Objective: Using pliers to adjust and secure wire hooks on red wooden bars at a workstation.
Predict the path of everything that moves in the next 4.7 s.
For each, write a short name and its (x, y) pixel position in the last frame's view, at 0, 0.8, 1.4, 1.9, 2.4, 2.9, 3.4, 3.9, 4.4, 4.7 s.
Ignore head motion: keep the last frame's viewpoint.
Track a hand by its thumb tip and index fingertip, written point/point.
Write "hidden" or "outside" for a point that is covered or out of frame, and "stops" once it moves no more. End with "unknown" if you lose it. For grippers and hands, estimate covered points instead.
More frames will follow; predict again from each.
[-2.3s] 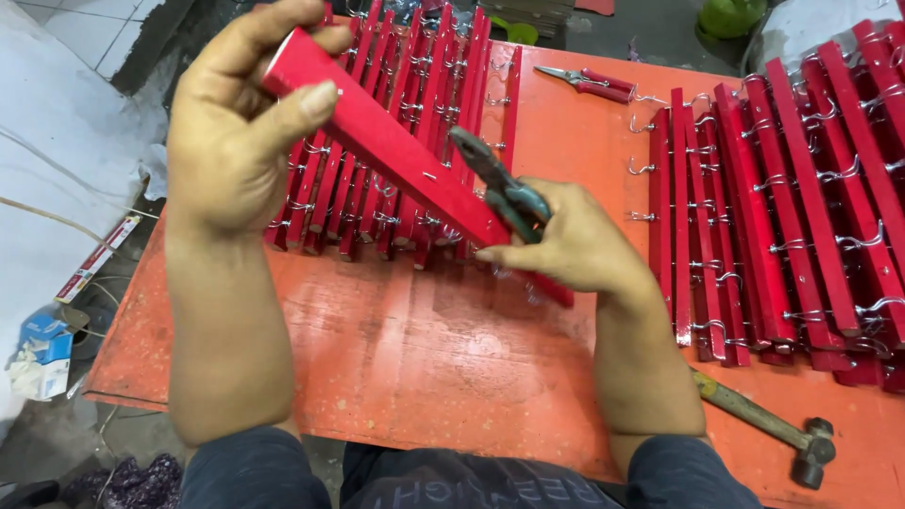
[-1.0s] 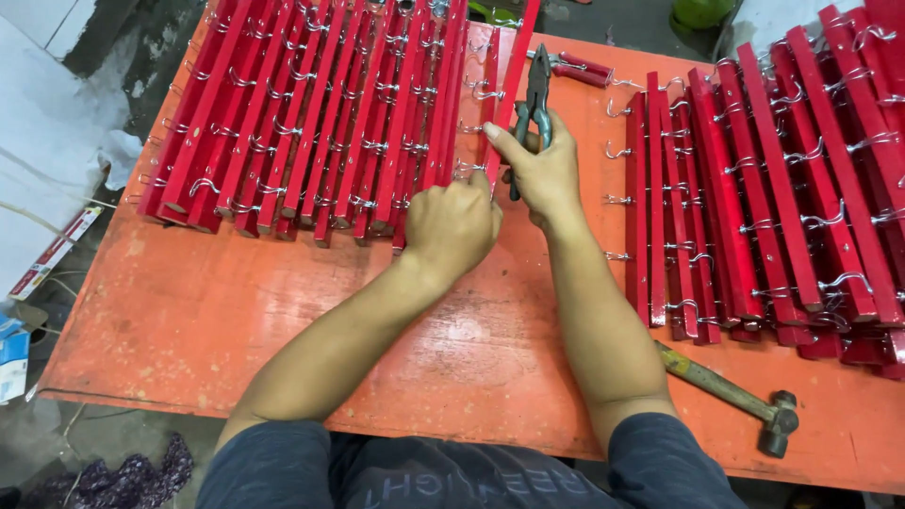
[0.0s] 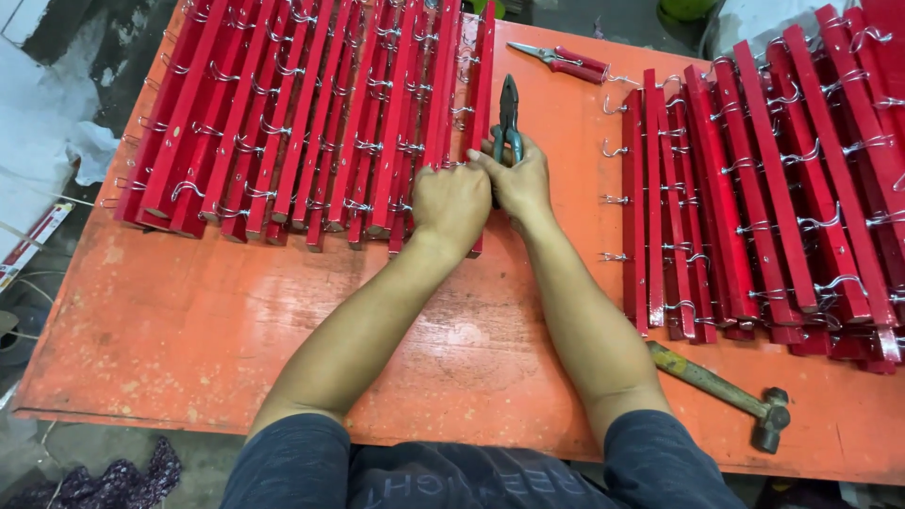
teal-handled pliers: (508, 134) (511, 129) (523, 150) (670, 190) (681, 177) (716, 169) (751, 160) (600, 140) (484, 145) (444, 171)
red wooden bar with wire hooks: (653, 195) (653, 195) (653, 195) (653, 195) (657, 205) (655, 188) (660, 189) (530, 214) (446, 236) (419, 262)
left hand: (472, 180)/(472, 184) (476, 181)/(481, 159) (486, 188)/(485, 175) (602, 224)/(591, 209) (667, 175)/(644, 170) (666, 164)/(634, 170) (677, 160)/(665, 177) (533, 188)/(538, 208) (289, 25)/(335, 17) (283, 14)/(383, 47)
right hand: (473, 152)/(494, 132) (477, 150)/(496, 124) (500, 167)/(509, 153) (660, 227)/(687, 209) (671, 220)/(690, 201) (691, 201)/(710, 193) (716, 169)/(709, 176) (556, 131)/(559, 142) (437, 176)/(459, 168) (403, 216)/(413, 190)

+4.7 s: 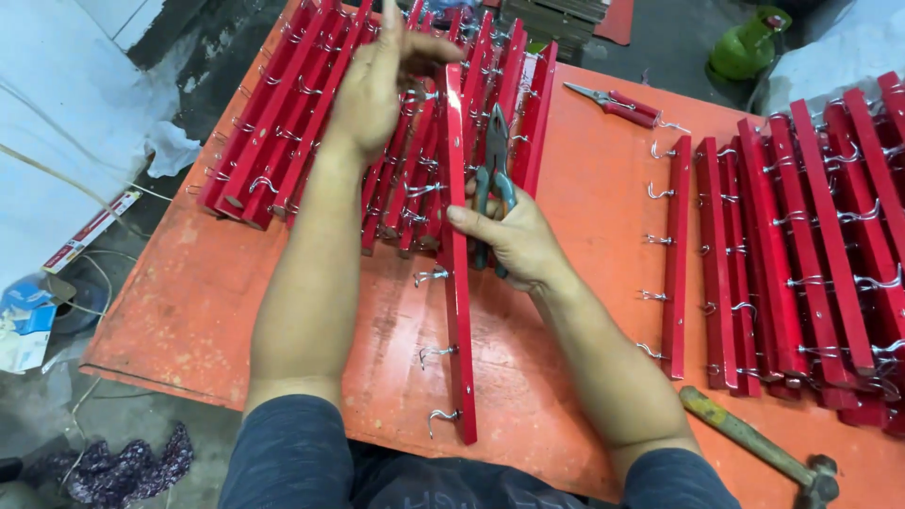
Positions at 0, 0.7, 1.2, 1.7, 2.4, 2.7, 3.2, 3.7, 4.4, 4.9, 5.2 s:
teal-handled pliers: (495, 177) (477, 201) (469, 214) (507, 201) (536, 190) (546, 184) (485, 220) (476, 223) (495, 163) (503, 166) (495, 167)
red wooden bar with wire hooks: (458, 262) (451, 284) (455, 300) (455, 314) (466, 315) (469, 315) (453, 303) (452, 301) (465, 274) (466, 270) (462, 276)
left hand: (386, 18)/(460, 58) (383, 43)/(439, 103) (441, 104)/(441, 128) (453, 120)/(446, 140) (479, 138)/(468, 144) (486, 141)/(472, 144) (450, 128)/(442, 138) (422, 102)/(443, 131) (384, 83)/(441, 91) (401, 121)/(462, 130) (428, 138)/(463, 138)
right hand: (451, 214)/(464, 192) (441, 251)/(452, 217) (442, 273)/(454, 244) (506, 228)/(496, 225) (552, 192)/(522, 203) (553, 185)/(565, 211) (502, 185)/(492, 251) (483, 214)/(454, 240) (460, 195)/(475, 179) (467, 191)/(473, 170) (463, 192)/(473, 179)

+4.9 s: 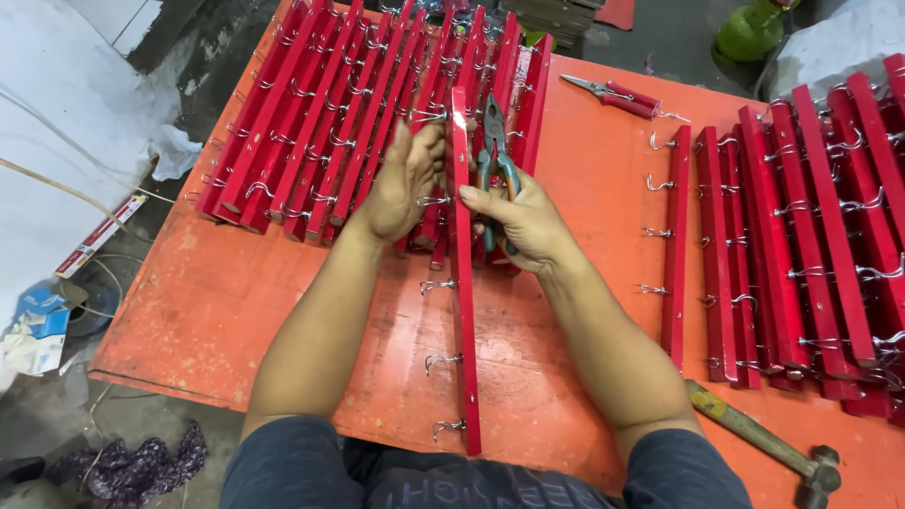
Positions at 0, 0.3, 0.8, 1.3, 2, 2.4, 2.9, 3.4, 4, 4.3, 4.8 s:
teal-handled pliers: (495, 164) (487, 165) (534, 215) (534, 229) (535, 230) (516, 241) (471, 261) (484, 224) (507, 168) (501, 174) (526, 191)
red wooden bar with wire hooks: (464, 269) (459, 275) (453, 281) (457, 281) (456, 284) (446, 275) (440, 265) (445, 251) (471, 193) (466, 199) (455, 199)
left hand: (391, 124)/(454, 129) (420, 139)/(455, 136) (438, 161)/(468, 139) (465, 178)/(475, 145) (466, 183)/(471, 149) (446, 171)/(451, 144) (428, 152)/(435, 134) (387, 103)/(446, 111) (420, 134)/(475, 119) (445, 165)/(468, 127) (464, 175)/(485, 142)
right hand: (460, 190)/(466, 169) (456, 192)/(466, 177) (544, 216)/(521, 228) (545, 228)/(531, 248) (540, 227)/(538, 254) (513, 216)/(520, 264) (475, 244)/(455, 289) (465, 255)/(458, 227) (471, 204)/(483, 173) (465, 208)/(478, 185) (520, 208)/(512, 210)

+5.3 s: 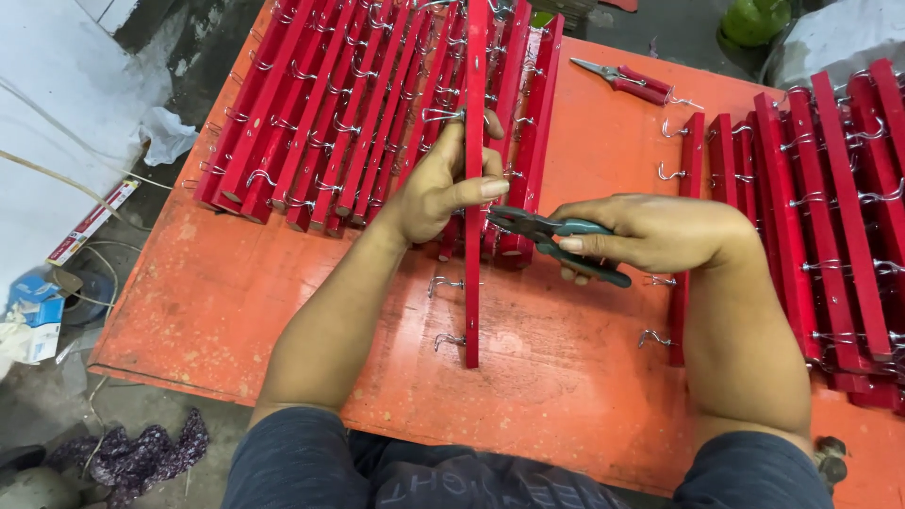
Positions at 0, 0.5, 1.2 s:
teal-handled pliers: (556, 238) (555, 228) (497, 260)
left hand: (500, 184)/(503, 139) (497, 181)/(496, 142) (469, 149)/(472, 133)
right hand: (565, 245)/(552, 256) (556, 226)/(557, 252) (499, 241)/(490, 292)

